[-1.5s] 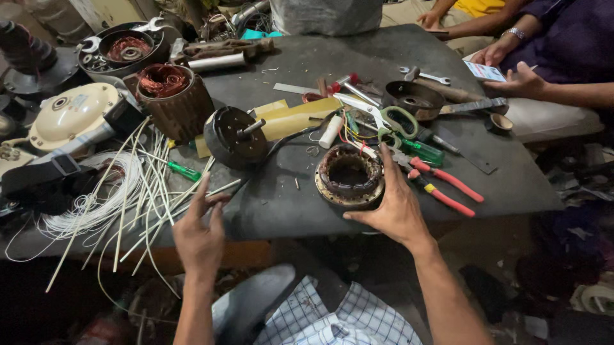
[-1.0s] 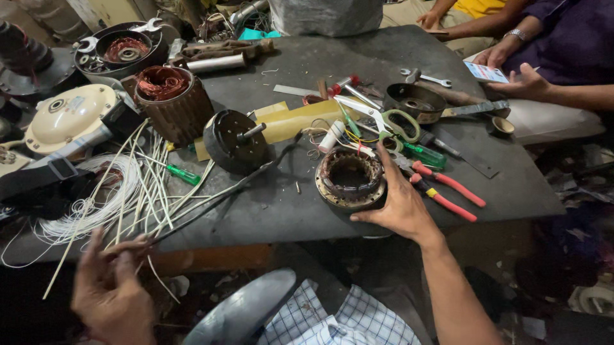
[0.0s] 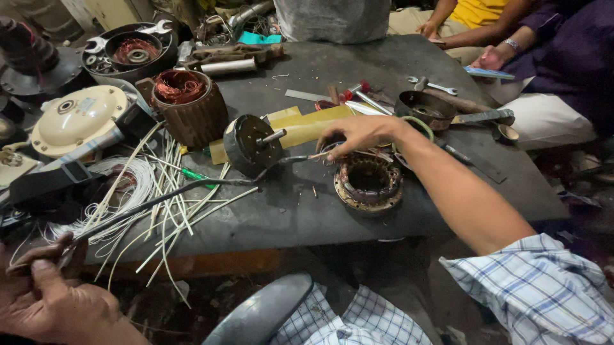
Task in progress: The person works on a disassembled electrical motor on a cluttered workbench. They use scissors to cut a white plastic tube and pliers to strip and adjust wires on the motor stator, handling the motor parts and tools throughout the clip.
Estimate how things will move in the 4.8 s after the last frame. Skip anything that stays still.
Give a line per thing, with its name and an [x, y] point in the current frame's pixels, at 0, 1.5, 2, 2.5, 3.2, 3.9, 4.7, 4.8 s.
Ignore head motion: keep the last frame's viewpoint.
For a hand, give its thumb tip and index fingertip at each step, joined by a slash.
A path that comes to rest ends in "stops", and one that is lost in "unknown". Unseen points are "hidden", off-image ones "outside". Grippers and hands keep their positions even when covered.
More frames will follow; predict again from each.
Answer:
black electrical cable: [187, 190] [215, 191] [204, 198] [231, 228] [273, 213] stops
left hand: [47, 268]/[26, 243] [232, 199]/[215, 171] [317, 170]/[319, 160] [317, 165]/[318, 162] [313, 170]/[321, 130] [313, 166]/[316, 115] [318, 161]/[314, 110] [318, 156]/[312, 109]
right hand: [329, 162]/[319, 150] [361, 159]/[329, 133] [353, 160]/[332, 132] [324, 142]/[328, 140] [321, 151]/[324, 142] [327, 165]/[324, 150] [325, 154]/[325, 144] [327, 156]/[326, 142]

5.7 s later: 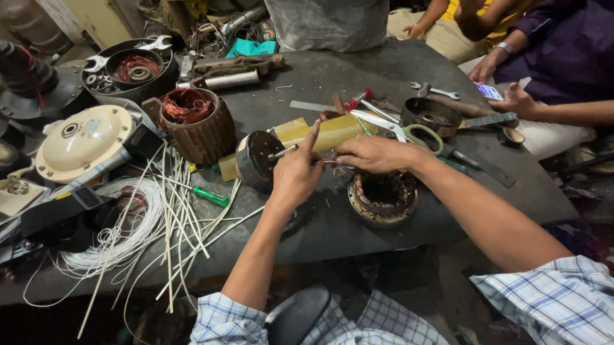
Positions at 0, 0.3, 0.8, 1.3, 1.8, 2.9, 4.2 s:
black electrical cable: [291, 224] [293, 223] [292, 221] [292, 223] [239, 247] [229, 262] [298, 121]
left hand: [321, 167]/[316, 120] [321, 163]/[318, 119] [322, 163]/[326, 122] [317, 167]/[316, 125] [319, 165]/[322, 121] [305, 170]/[320, 122] [276, 117]/[286, 111]
right hand: [339, 163]/[340, 160] [344, 163]/[343, 159] [343, 160]/[350, 159] [335, 159]/[341, 156] [335, 165]/[337, 158] [337, 165]/[334, 157] [359, 142]/[346, 150]

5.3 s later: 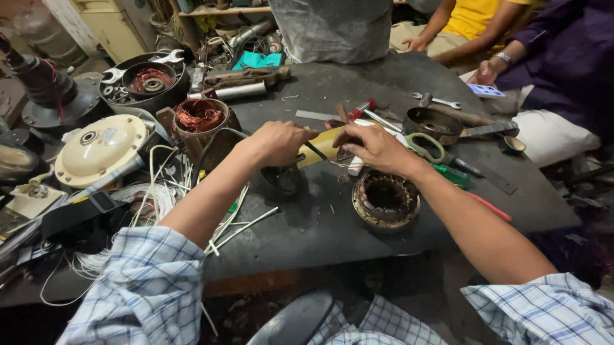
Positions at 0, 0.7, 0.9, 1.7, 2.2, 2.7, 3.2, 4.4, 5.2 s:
black electrical cable: [235, 132] [237, 136] [238, 135] [239, 134] [238, 135] [236, 135] [240, 137] [233, 132] [226, 146]
left hand: [296, 155]/[319, 133] [326, 159]/[352, 133] [331, 154]/[349, 131] [332, 152]/[348, 127] [331, 159]/[348, 132] [335, 157]/[355, 117] [332, 153]/[357, 115] [329, 148]/[352, 95] [171, 243]/[138, 213]
right hand: [343, 148]/[338, 143] [344, 139]/[346, 132] [342, 141]/[346, 132] [338, 159]/[341, 155] [341, 159]/[346, 158] [343, 152]/[341, 153] [340, 158]/[347, 158] [336, 157]/[339, 152] [199, 235]/[190, 205]

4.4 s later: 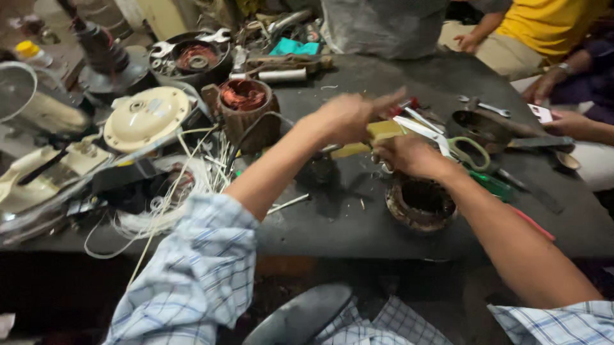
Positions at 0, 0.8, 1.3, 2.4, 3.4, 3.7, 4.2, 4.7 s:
black electrical cable: [276, 115] [276, 126] [294, 106] [326, 134] [341, 128] [339, 132] [327, 140] [316, 165]
left hand: [373, 139]/[405, 87] [210, 216]/[184, 183] [224, 219]/[211, 188] [316, 188]/[325, 154] [355, 174]/[352, 164] [353, 189]/[351, 176] [306, 195]/[305, 173] [228, 155]/[248, 123]
right hand: [376, 150]/[378, 145] [243, 210]/[236, 181] [235, 148]/[226, 130] [457, 160]/[452, 143] [371, 171]/[378, 160] [368, 186]/[379, 177] [426, 175]/[429, 163] [459, 167]/[447, 144]

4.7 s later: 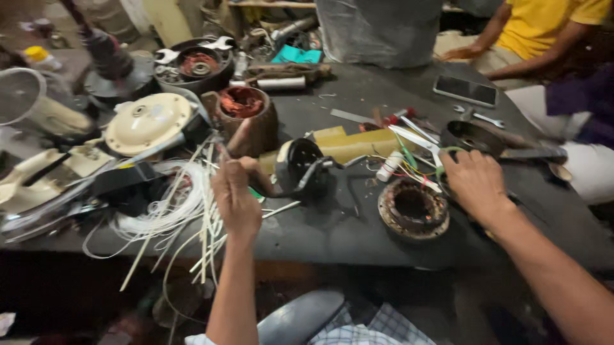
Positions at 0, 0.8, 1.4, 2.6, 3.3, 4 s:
black electrical cable: [312, 171] [298, 186] [306, 193] [302, 190] [316, 189] [311, 184]
green-handled scissors: [436, 151] [461, 143] [368, 201] [434, 228] [380, 266] [389, 238]
left hand: [227, 159]/[247, 129] [235, 204]/[288, 176] [325, 238]/[337, 258] [357, 282]/[364, 226] [353, 268]/[324, 200] [330, 251]/[284, 186]
right hand: [455, 175]/[443, 153] [479, 154]/[469, 128] [334, 255]/[349, 201] [376, 281]/[397, 246] [369, 318]/[388, 275] [410, 269]/[398, 238]

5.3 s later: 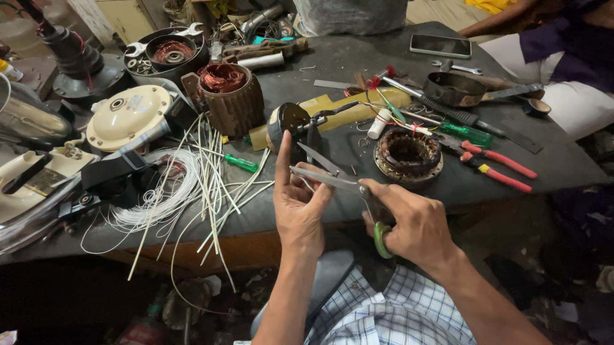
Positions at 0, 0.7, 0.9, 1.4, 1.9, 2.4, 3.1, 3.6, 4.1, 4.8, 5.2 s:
green-handled scissors: [363, 190] [381, 173] [367, 188] [360, 185] [394, 172] [377, 186] [372, 183] [388, 174] [376, 195] [361, 153] [394, 175]
left hand: [336, 186]/[286, 136] [326, 183]/[284, 133] [327, 185]/[281, 133] [327, 184]/[275, 135] [322, 183]/[295, 138] [338, 181]/[344, 157] [338, 184]/[351, 166] [320, 194]/[346, 168] [342, 198]/[342, 205] [340, 198]/[347, 196] [330, 192]/[347, 193]
right hand: [368, 214]/[364, 179] [371, 218]/[386, 172] [364, 231]/[373, 183] [375, 210]/[364, 174] [374, 215]/[377, 169] [377, 233]/[378, 171] [389, 200]/[375, 167] [379, 214]/[383, 164] [381, 218]/[378, 174] [348, 197]/[350, 153] [375, 198]/[381, 146]

